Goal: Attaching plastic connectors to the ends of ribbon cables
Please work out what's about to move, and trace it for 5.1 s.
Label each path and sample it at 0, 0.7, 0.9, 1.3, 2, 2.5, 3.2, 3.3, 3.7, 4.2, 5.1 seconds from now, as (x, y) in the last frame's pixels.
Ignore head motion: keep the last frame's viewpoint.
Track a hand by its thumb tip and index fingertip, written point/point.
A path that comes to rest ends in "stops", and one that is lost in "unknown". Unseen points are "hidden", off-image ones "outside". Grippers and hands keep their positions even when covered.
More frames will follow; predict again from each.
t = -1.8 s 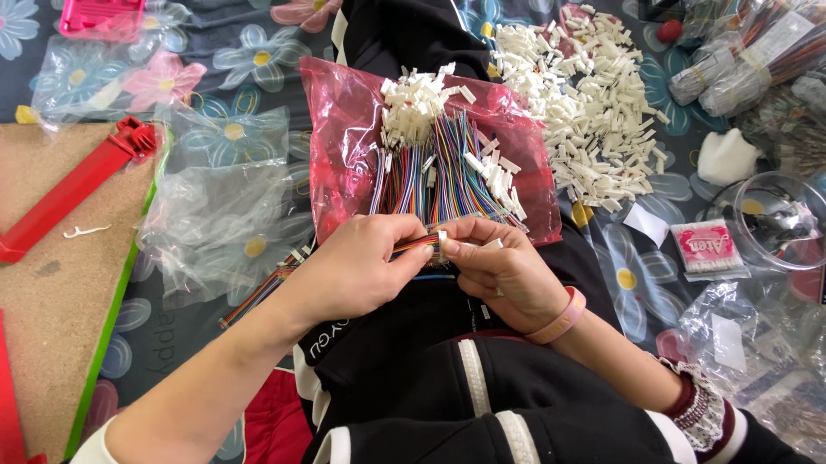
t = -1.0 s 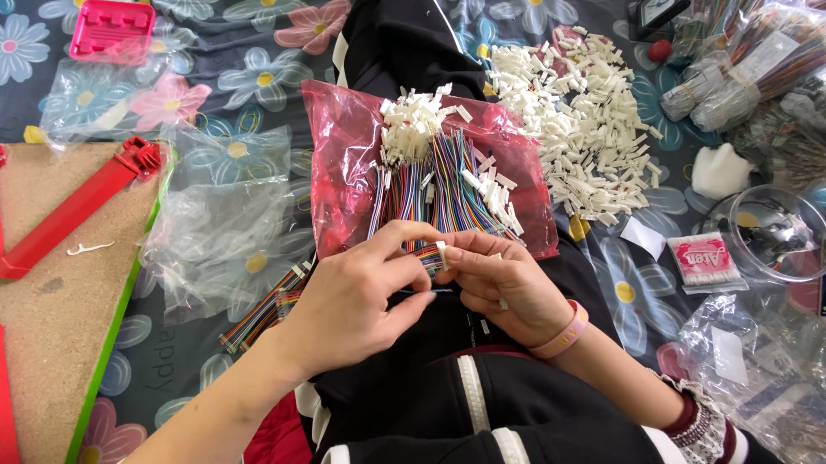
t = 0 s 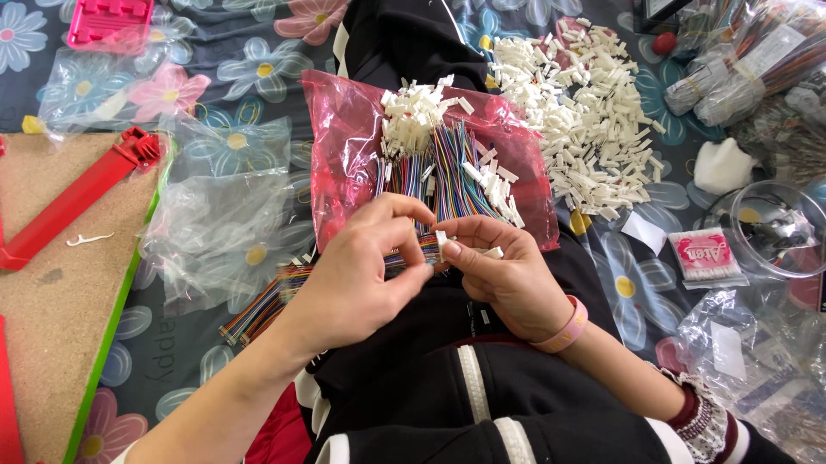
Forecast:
rainbow ribbon cable: (395, 260) (391, 262) (387, 265) (391, 267) (388, 267) (275, 301) hidden hidden hidden hidden hidden
rainbow ribbon cable: hidden hidden hidden hidden hidden hidden (369, 220) (387, 225) (414, 206) (408, 206) (398, 202)
handful of white plastic connectors: (493, 254) (488, 260) (485, 261) (486, 259) (482, 259) (488, 261) (444, 285) (453, 288) (458, 279) (464, 268) (459, 272)
left hand: (424, 266)/(411, 276) (425, 275)/(410, 280) (426, 274)/(408, 280) (423, 276)/(411, 283) (419, 274)/(405, 280) (279, 279)/(273, 264) (418, 269)/(414, 273) (398, 274)/(407, 274) (416, 255)/(439, 265) (415, 268)/(415, 260) (431, 251)/(446, 252)
right hand: (446, 247)/(435, 233) (443, 253)/(433, 239) (441, 255)/(430, 243) (441, 253)/(432, 243) (438, 256)/(426, 242) (482, 203)/(433, 234) (413, 246)/(393, 268) (413, 264)/(416, 277) (421, 282)/(423, 292) (419, 274)/(431, 287) (407, 279)/(420, 287)

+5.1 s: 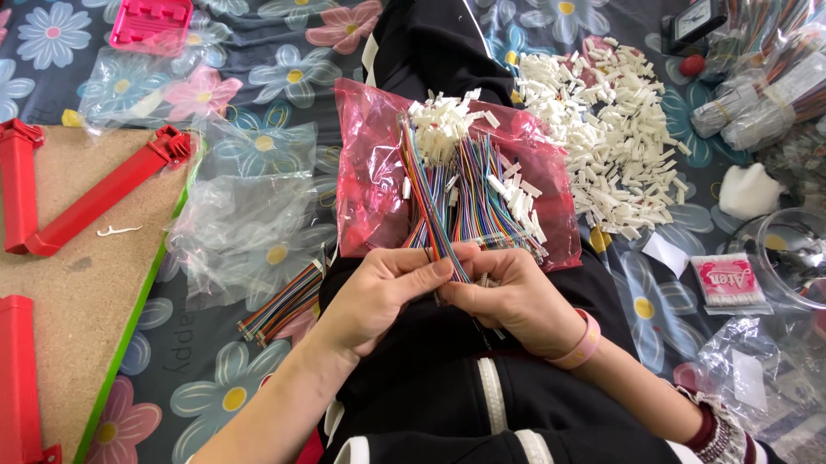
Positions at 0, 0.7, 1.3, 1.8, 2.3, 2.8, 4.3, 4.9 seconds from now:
rainbow ribbon cable: (427, 209) (419, 234) (418, 305) (418, 317) (422, 322) (420, 322) (414, 326) (415, 328)
handful of white plastic connectors: (484, 281) (480, 287) (507, 264) (522, 271) (520, 284) hidden hidden (515, 300)
left hand: (458, 259)/(472, 261) (424, 207)/(437, 197) (477, 257)/(476, 271) (477, 279)/(473, 289) (480, 290)/(484, 290) (481, 287)/(477, 287) (473, 289)/(469, 287) (474, 291)/(470, 292)
right hand: (432, 285)/(444, 294) (438, 299)/(449, 307) (489, 222)/(462, 227) (501, 223)/(471, 226) (477, 238)/(460, 250) (479, 240)/(470, 254) (467, 248)/(461, 262) (471, 246)/(459, 266)

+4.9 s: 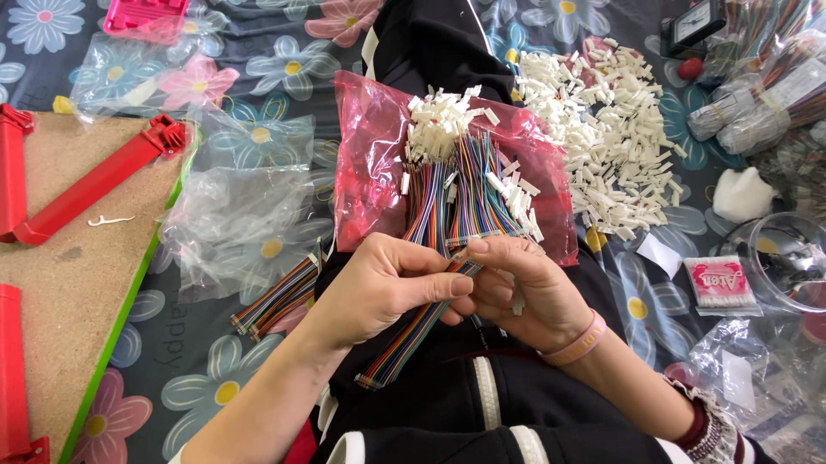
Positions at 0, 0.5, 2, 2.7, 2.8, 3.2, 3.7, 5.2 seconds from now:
rainbow ribbon cable: (414, 325) (412, 331) (379, 291) (396, 316) (391, 314) (403, 304) (395, 296) (381, 303)
handful of white plastic connectors: (515, 298) hidden (506, 274) (500, 291) (506, 290) (514, 308) (535, 303) (512, 271)
left hand: (475, 289)/(470, 289) (480, 290)/(473, 294) (414, 226)/(422, 228) (451, 295)/(455, 306) (448, 292)/(452, 302) (451, 291)/(455, 299) (465, 292)/(457, 305) (450, 288)/(452, 297)
right hand: (472, 243)/(459, 264) (461, 249)/(456, 253) (502, 240)/(449, 217) (459, 266)/(449, 248) (465, 264)/(455, 244) (464, 290)/(445, 277) (486, 280)/(474, 271) (468, 273)/(469, 265)

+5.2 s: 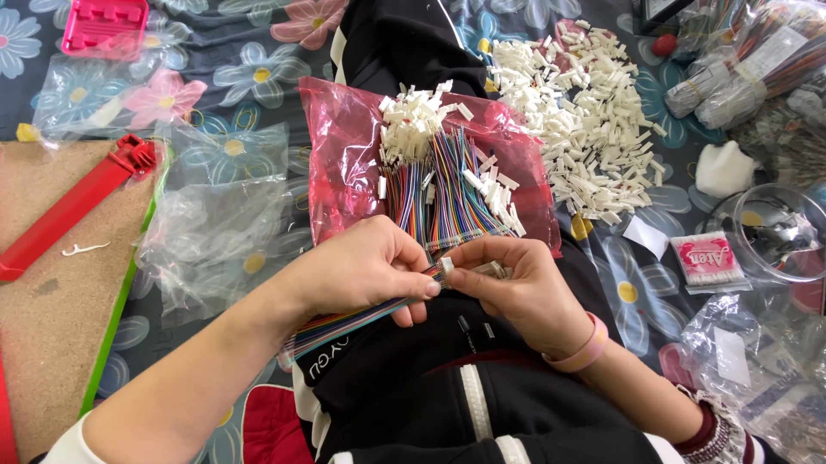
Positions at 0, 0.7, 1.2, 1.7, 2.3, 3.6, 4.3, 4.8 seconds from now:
rainbow ribbon cable: (361, 316) (383, 297) (416, 256) (414, 263) hidden hidden hidden hidden
rainbow ribbon cable: hidden hidden hidden hidden (391, 224) (416, 195) (385, 221) (389, 314)
handful of white plastic connectors: (493, 271) (486, 273) (492, 260) (491, 262) hidden (479, 280) hidden hidden
left hand: (430, 294)/(433, 303) (425, 282)/(428, 304) (433, 267)/(422, 286) (434, 275)/(430, 295) (399, 272)/(388, 249) (447, 255)/(451, 245) (365, 150)/(388, 136) (462, 261)/(448, 286)
right hand: (449, 276)/(450, 267) (441, 273)/(444, 265) (448, 254)/(446, 248) (443, 257)/(439, 250) (463, 227)/(444, 230) (436, 288)/(437, 291) (413, 303)/(416, 329) (459, 224)/(440, 236)

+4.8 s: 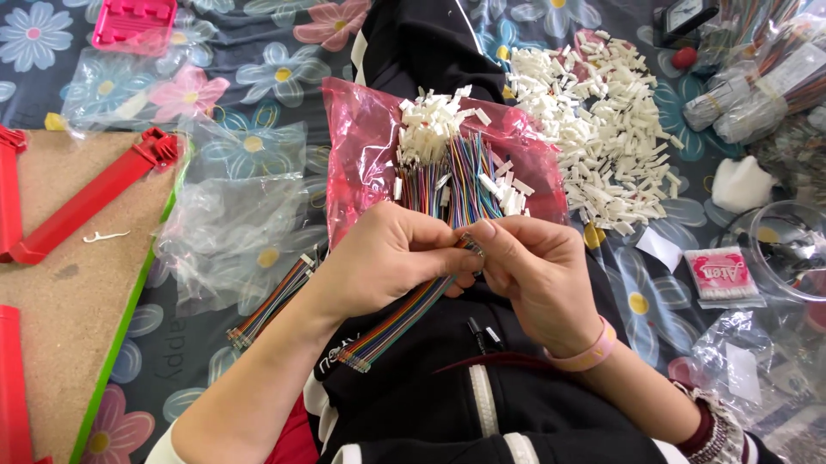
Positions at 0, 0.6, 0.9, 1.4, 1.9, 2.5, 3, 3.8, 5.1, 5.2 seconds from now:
rainbow ribbon cable: (408, 309) (409, 315) (411, 317) (409, 275) (386, 312) (398, 311) (387, 303) stops
handful of white plastic connectors: hidden hidden (506, 267) (506, 265) (512, 285) (517, 301) (523, 296) (523, 301) stops
left hand: (482, 260)/(467, 284) (475, 266)/(481, 270) (472, 265)/(478, 270) (445, 230)/(462, 226) (461, 284)/(464, 292) (464, 300)/(470, 303) (450, 294)/(451, 301) (442, 295)/(443, 299) (440, 305)/(444, 309) (440, 305)/(444, 309)
right hand: (480, 224)/(460, 236) (482, 220)/(503, 270) (495, 223)/(457, 234) (498, 222)/(459, 215) (470, 267)/(457, 240) (468, 276)/(453, 265) (475, 273)/(462, 261) (472, 277)/(462, 266) (469, 282)/(460, 273) (471, 283)/(462, 275)

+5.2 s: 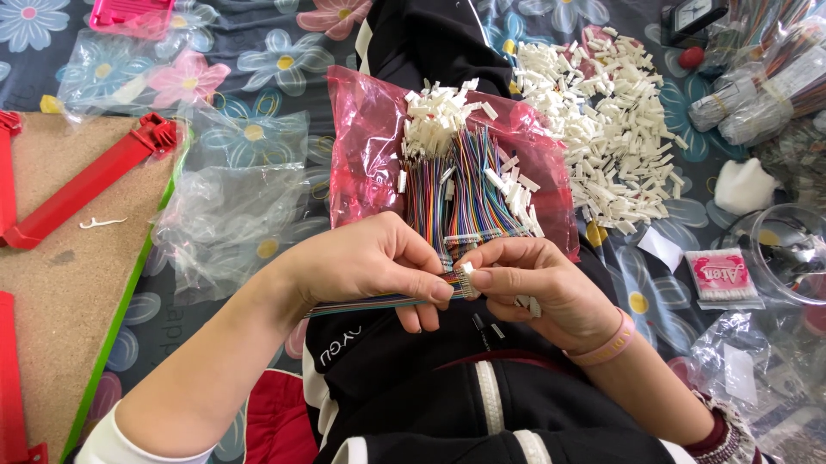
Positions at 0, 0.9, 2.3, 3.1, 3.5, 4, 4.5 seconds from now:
rainbow ribbon cable: (387, 302) (381, 300) (386, 300) (403, 292) (402, 268) (404, 264) (398, 259)
handful of white plastic connectors: (529, 304) (526, 306) (506, 269) (505, 266) (509, 262) stops
left hand: (446, 301)/(450, 305) (442, 299)/(451, 300) (430, 282)/(435, 301) (433, 275)/(425, 279) (438, 293)/(424, 274) (425, 272)/(412, 274) (430, 261)/(429, 267)
right hand: (476, 280)/(467, 271) (468, 282)/(462, 272) (459, 269)/(459, 265) (459, 262)/(456, 260) (465, 257)/(462, 255) (467, 260)/(465, 256) (472, 257)/(467, 252)

